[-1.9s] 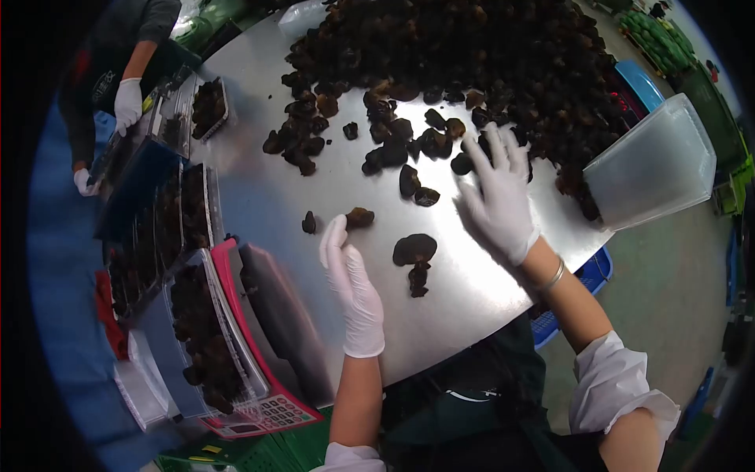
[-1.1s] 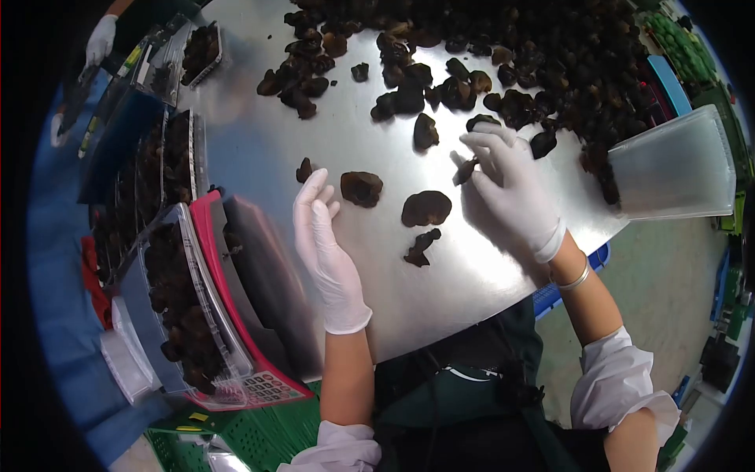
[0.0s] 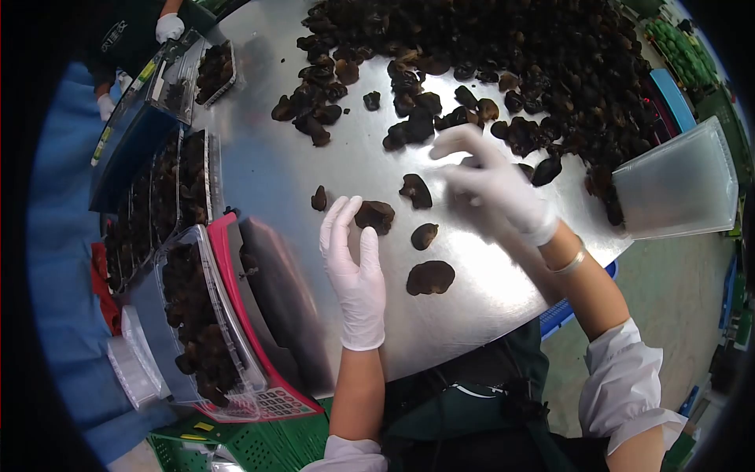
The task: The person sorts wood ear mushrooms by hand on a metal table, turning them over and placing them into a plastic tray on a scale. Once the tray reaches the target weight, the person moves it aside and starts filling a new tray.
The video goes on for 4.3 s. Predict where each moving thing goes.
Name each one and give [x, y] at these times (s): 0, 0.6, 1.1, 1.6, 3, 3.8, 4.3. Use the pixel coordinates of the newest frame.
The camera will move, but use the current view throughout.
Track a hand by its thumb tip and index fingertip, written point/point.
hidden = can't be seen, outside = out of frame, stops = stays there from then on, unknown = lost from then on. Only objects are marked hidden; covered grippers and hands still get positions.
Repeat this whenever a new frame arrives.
brown cupped wood ear mushroom: [375, 216] [375, 216] [409, 246] [447, 265] [349, 202] hidden hidden
small oval wood ear mushroom: [425, 236] [425, 236] [517, 245] hidden hidden hidden hidden
rounded dark wood ear mushroom: hidden hidden hidden hidden hidden [431, 239] [314, 220]
left hand: [364, 231]/[357, 200] [396, 240]/[376, 196] [384, 238]/[385, 224] [384, 239]/[392, 230] [339, 204]/[341, 186] [451, 246]/[438, 203] [318, 223]/[316, 197]
right hand: [444, 174]/[434, 153] [638, 273]/[650, 256] [525, 255]/[511, 239] [508, 247]/[500, 203] [466, 148]/[474, 112] [439, 231]/[443, 236] [630, 217]/[620, 185]

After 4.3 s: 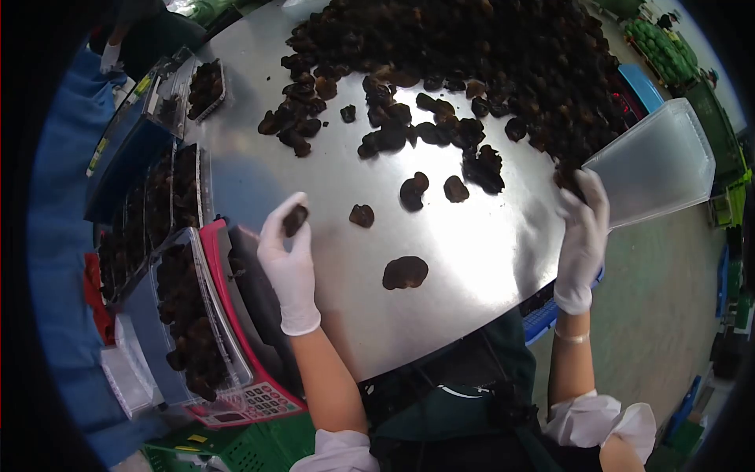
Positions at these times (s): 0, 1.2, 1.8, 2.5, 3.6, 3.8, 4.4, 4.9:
rounded dark wood ear mushroom: [295, 219] [334, 212] stops
long folded wood ear mushroom: hidden hidden hidden [415, 218] [426, 221] [423, 219] [419, 225] [391, 216]
small black wood ear mushroom: hidden hidden hidden hidden [448, 219] [507, 207] hidden hidden
handful of wood ear mushrooms: hidden [403, 210] [409, 205] [386, 233] stops
left hand: [300, 224]/[297, 199] [338, 207]/[315, 178] [375, 225]/[367, 200] [330, 211]/[338, 223] [372, 221]/[368, 204] [379, 223]/[378, 199] [400, 233]/[402, 223] [379, 222]/[373, 215]
right hand: [594, 199]/[583, 171] [416, 173]/[416, 136] [427, 214]/[427, 182] [424, 205]/[417, 193] [449, 235]/[446, 204] [512, 227]/[507, 204] [470, 178]/[475, 172] [500, 232]/[501, 227]

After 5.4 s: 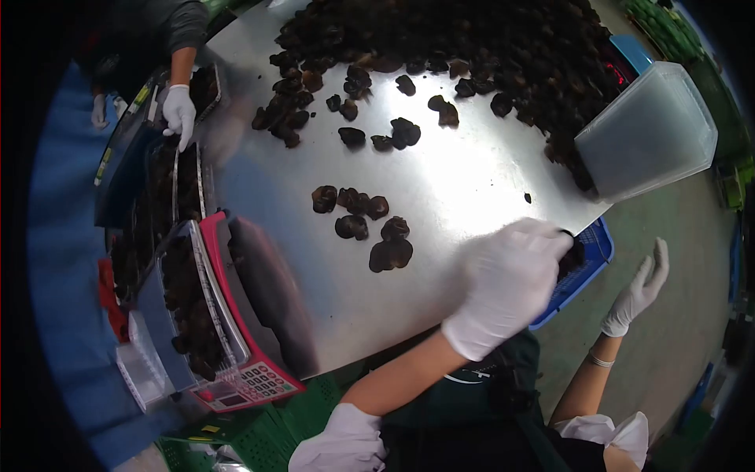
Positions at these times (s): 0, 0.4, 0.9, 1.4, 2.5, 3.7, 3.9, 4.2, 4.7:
small brown wood ear mushroom: hidden hidden hidden hidden hidden hidden [447, 117] [455, 134] [452, 150]
handful of wood ear mushrooms: [363, 215] [363, 215] [363, 215] [341, 215] [374, 226] stops
left hand: [548, 268]/[559, 244] [477, 320]/[486, 306] [326, 213]/[311, 191] [318, 209]/[293, 184] [325, 209]/[310, 188] [316, 208]/[312, 192] stops
right hand: [647, 257]/[659, 241] [465, 273]/[470, 213] [536, 212]/[539, 192] [349, 244]/[333, 212] [352, 125]/[356, 132] [404, 125]/[403, 108] [433, 127]/[422, 110] [456, 127]/[440, 115] [451, 134]/[433, 126]

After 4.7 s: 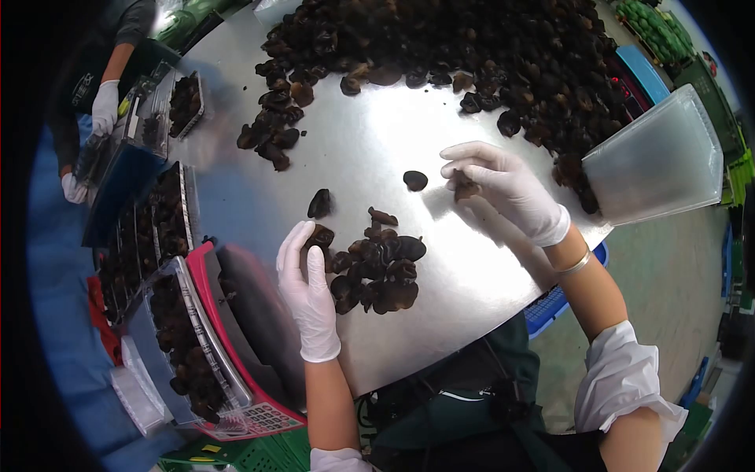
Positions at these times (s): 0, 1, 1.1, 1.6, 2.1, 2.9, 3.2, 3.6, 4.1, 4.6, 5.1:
left hand: [316, 245]/[312, 226] [326, 256]/[329, 225] [320, 261]/[326, 229] [294, 262]/[296, 240] [282, 258]/[287, 242] [366, 306]/[364, 294] [333, 321]/[335, 301] [539, 370]/[536, 308] [496, 342]/[503, 318] [451, 343]/[454, 322] [320, 315]/[277, 290]
right hand: [465, 168]/[443, 156] [378, 228]/[354, 218] [374, 233]/[349, 226] [482, 282]/[484, 270] [386, 349]/[359, 348] [640, 296]/[640, 272] [568, 303]/[560, 289] [462, 362]/[456, 349] [462, 363]/[455, 352] [446, 358]/[439, 349] [428, 287]/[427, 231]

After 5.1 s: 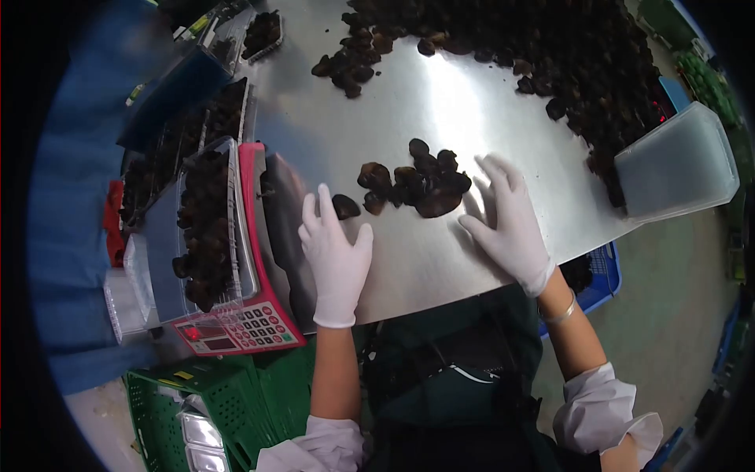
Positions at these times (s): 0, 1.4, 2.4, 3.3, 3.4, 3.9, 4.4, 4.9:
large flat wood ear mushroom: [439, 201] [424, 155] hidden [186, 247] stops
rounded dark wood ear mushroom: [374, 176] [359, 172] hidden hidden hidden hidden hidden hidden
handful of wood ear mushrooms: [418, 181] [395, 177] [183, 223] [189, 217] stops
left hand: [354, 228]/[321, 190] [394, 203]/[368, 153] [369, 197]/[352, 175] [378, 210]/[363, 175] [385, 215]/[370, 177] [411, 239]/[392, 198] [398, 242]/[371, 199] [377, 225]/[361, 204]
right hand: [467, 215]/[478, 160] [407, 192]/[392, 153] [178, 234]/[165, 201] [507, 198]/[504, 196] [619, 245]/[618, 243] [498, 217]/[452, 194] [449, 196]/[409, 198] [210, 333]/[183, 314]

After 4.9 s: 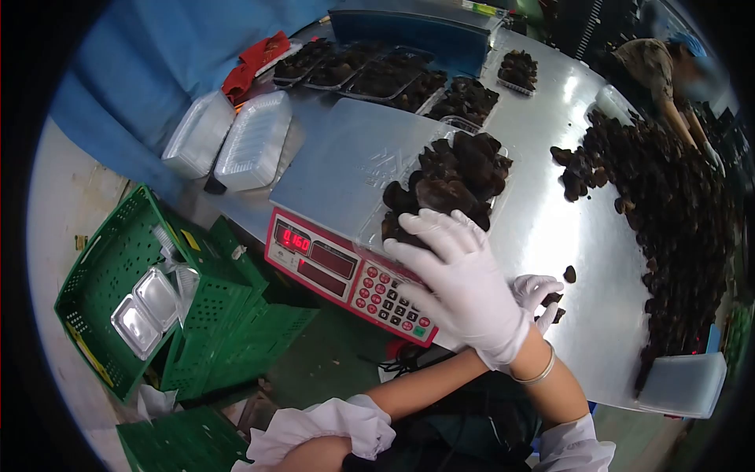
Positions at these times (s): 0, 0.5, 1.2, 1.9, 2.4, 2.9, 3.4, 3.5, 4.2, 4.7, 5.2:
large flat wood ear mushroom: [446, 195] [446, 195] [446, 195] [446, 195] [446, 195] [446, 195] [446, 183] [462, 150] [481, 180] [469, 227] [617, 365]
left hand: [552, 306]/[559, 287] [557, 304]/[561, 291] [553, 307]/[560, 298] [564, 322]/[564, 317] [529, 383]/[537, 376] [490, 367]/[505, 361] [413, 259]/[405, 226] [406, 261]/[403, 232] [396, 266]/[389, 233] [402, 253]/[403, 232] [321, 279]/[321, 248]
right hand: [404, 289]/[394, 249] [546, 296]/[545, 260] [431, 282]/[398, 256] [585, 318]/[592, 302] [601, 306]/[606, 291] [552, 246]/[557, 230] [456, 193]/[467, 181] [470, 164]/[476, 156] [474, 181]/[469, 168] [505, 238]/[500, 238] [620, 383]/[625, 379]

